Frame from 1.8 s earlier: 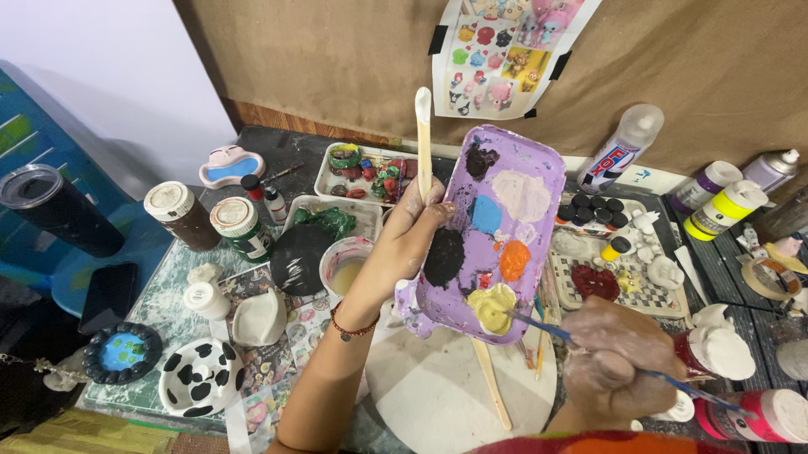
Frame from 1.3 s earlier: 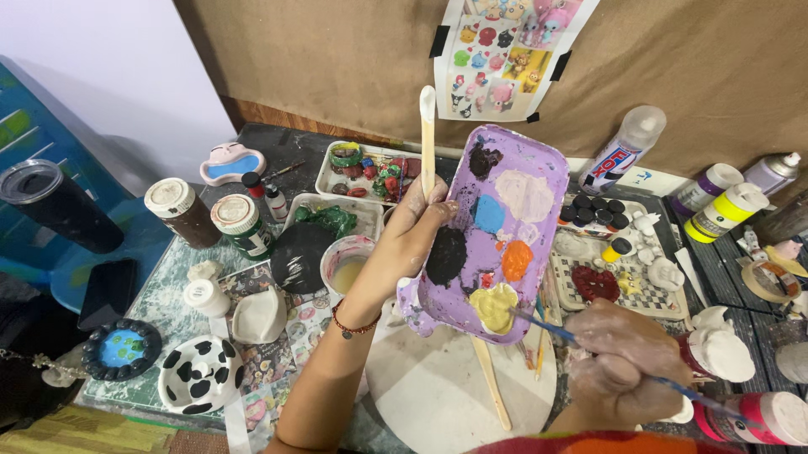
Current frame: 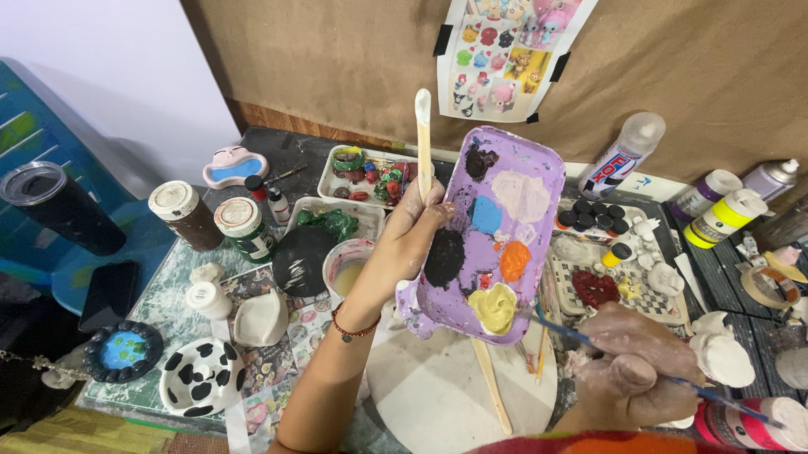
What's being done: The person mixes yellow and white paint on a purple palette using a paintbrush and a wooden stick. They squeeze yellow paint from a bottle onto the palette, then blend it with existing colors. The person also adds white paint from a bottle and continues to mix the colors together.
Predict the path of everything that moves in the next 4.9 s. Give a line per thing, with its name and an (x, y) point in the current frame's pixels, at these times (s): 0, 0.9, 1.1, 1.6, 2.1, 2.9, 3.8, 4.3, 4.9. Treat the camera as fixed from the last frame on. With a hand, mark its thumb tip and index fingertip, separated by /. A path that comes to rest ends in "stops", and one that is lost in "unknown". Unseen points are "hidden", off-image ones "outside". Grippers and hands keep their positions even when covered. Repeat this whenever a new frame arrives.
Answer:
blue-handled paintbrush: (644, 367) (626, 359) (621, 378) (617, 377) (614, 370) (611, 367) (635, 355) (621, 360) (633, 368)
right hand: (631, 369)/(618, 341) (616, 369)/(604, 332) (618, 377)/(605, 345) (605, 389)/(597, 348) (599, 371)/(599, 341) (615, 377)/(603, 348) (616, 355)/(594, 323) (614, 365)/(592, 334) (626, 378)/(610, 341)

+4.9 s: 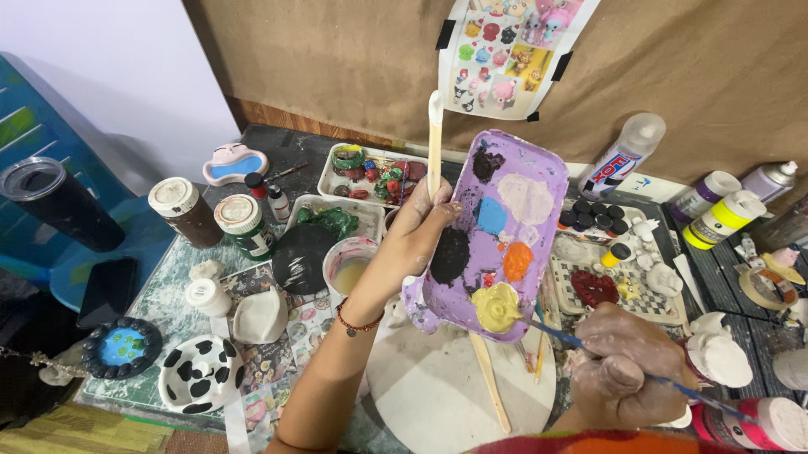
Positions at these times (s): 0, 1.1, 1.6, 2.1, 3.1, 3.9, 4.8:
purple paint palette: (495, 236) (495, 240) (495, 246) (477, 256) (445, 409) (447, 417) (448, 418)
blue-handled paintbrush: (635, 367) (641, 330) (632, 343) (635, 374) outside outside outside
wooden stick: (434, 151) (433, 156) (437, 159) (415, 176) (397, 390) (385, 412) (397, 410)
left hand: (456, 206)/(447, 208) (451, 209)/(446, 211) (453, 213)/(443, 214) (438, 222)/(433, 220) (419, 423)/(393, 415) (418, 442)/(388, 435) (416, 443)/(395, 411)
right hand: (629, 377)/(613, 340) (639, 333)/(615, 320) (612, 347)/(616, 328) (607, 386)/(612, 353) outside outside outside

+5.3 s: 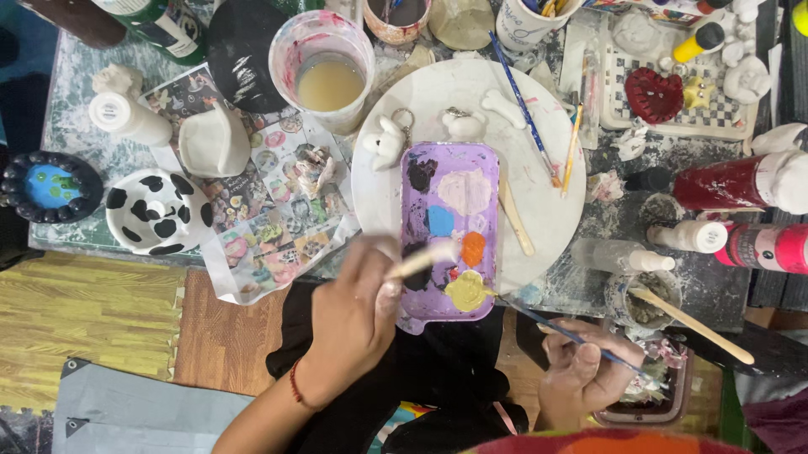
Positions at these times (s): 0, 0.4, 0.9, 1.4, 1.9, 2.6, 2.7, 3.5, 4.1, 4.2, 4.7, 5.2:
blue-handled paintbrush: (574, 337) (574, 370) (550, 378) (532, 371) (526, 371) (548, 348) (545, 351) (547, 357) (555, 374) (553, 376) (547, 371) (536, 376)
wooden stick: (412, 265) (440, 299) (432, 309) (430, 311) (431, 305) (430, 299) (429, 300) (430, 297) (436, 299) stops
left hand: (403, 277)/(395, 264) (415, 314)/(418, 305) (420, 323)/(407, 312) (422, 323)/(405, 315) (417, 323)/(403, 313) (411, 318)/(402, 304) (411, 317)/(403, 304) (415, 313)/(401, 305) (422, 316)/(414, 302) (425, 319)/(419, 305) stops
right hand: (591, 348)/(596, 336) (595, 377)/(595, 362) (548, 375)/(553, 362) (525, 363)/(529, 356) (523, 365)/(526, 355) (547, 349)/(563, 341) (539, 355)/(552, 342) (546, 364)/(553, 354) (564, 374)/(564, 363) (548, 383)/(550, 373) (536, 371)/(539, 360) (529, 373)/(535, 363)

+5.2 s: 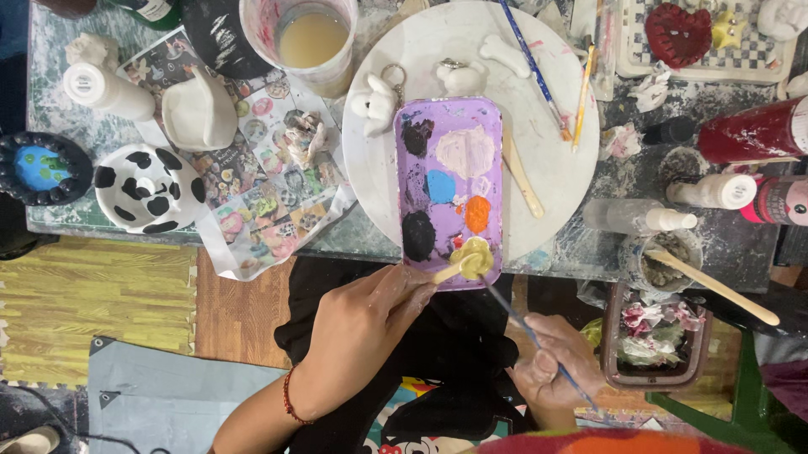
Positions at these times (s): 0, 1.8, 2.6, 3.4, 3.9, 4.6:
blue-handled paintbrush: (544, 348) (569, 345) (565, 337) (566, 306) (573, 314) (553, 334)
wooden stick: (438, 277) (432, 278) (429, 261) (309, 82) (300, 64) (289, 41)
left hand: (427, 294)/(420, 282) (409, 291)/(409, 279) (401, 278)/(399, 272) (274, 110)/(265, 102) (339, 83)/(318, 45) (415, 240)/(390, 203)
right hand: (536, 346)/(543, 334) (564, 361)/(576, 365) (562, 337)/(570, 316) (551, 295)/(562, 291) (556, 300)/(563, 297) (543, 322)/(546, 309)

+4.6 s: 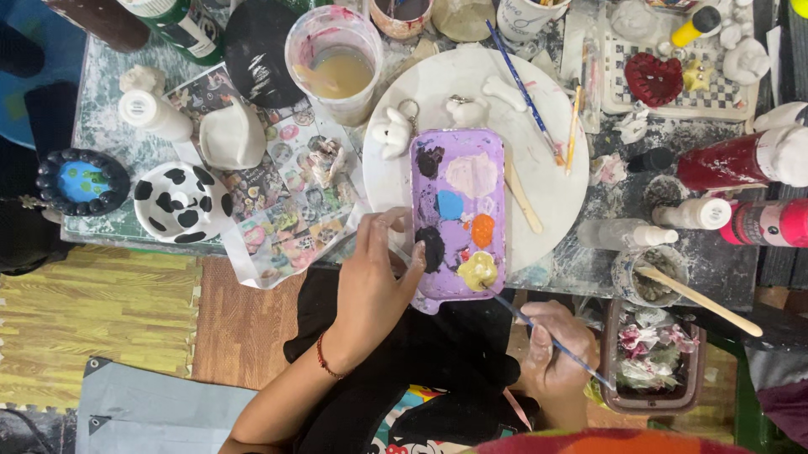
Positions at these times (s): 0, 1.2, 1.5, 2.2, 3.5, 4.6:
left hand: (421, 250)/(398, 217) (421, 248)/(414, 200) (422, 249)/(418, 203) stops
right hand: (538, 324)/(541, 313) (537, 322)/(545, 313) (541, 332)/(542, 318) (525, 341)/(532, 326) (533, 327)/(534, 320) (531, 342)/(537, 324)

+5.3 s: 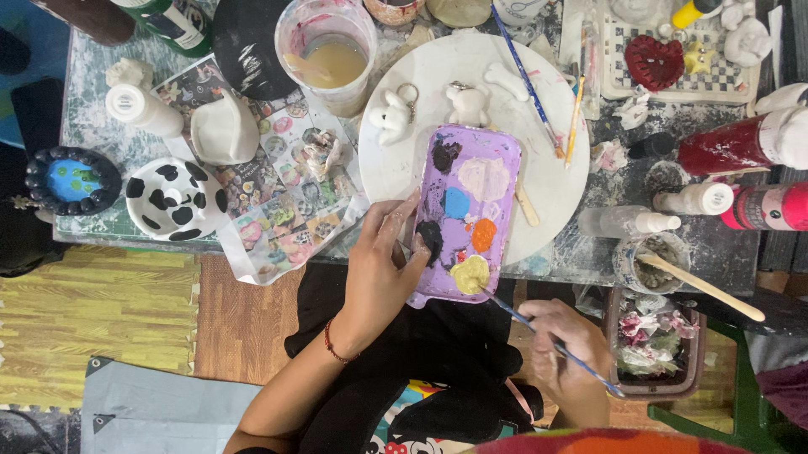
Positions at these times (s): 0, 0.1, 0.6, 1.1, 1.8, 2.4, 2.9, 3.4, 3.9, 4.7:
blue-handled paintbrush: (552, 340) (553, 339) (547, 331) (546, 339) (553, 328) (553, 325) (556, 329) (554, 316) (562, 322) (553, 336)
right hand: (529, 340)/(541, 320) (533, 335)/(544, 320) (526, 326)/(538, 314) (524, 328)/(533, 319) (532, 316)/(543, 310) (530, 312)/(542, 303) (537, 316)/(544, 305) (537, 300)/(538, 291) (560, 322)/(563, 312) (534, 322)/(532, 311)

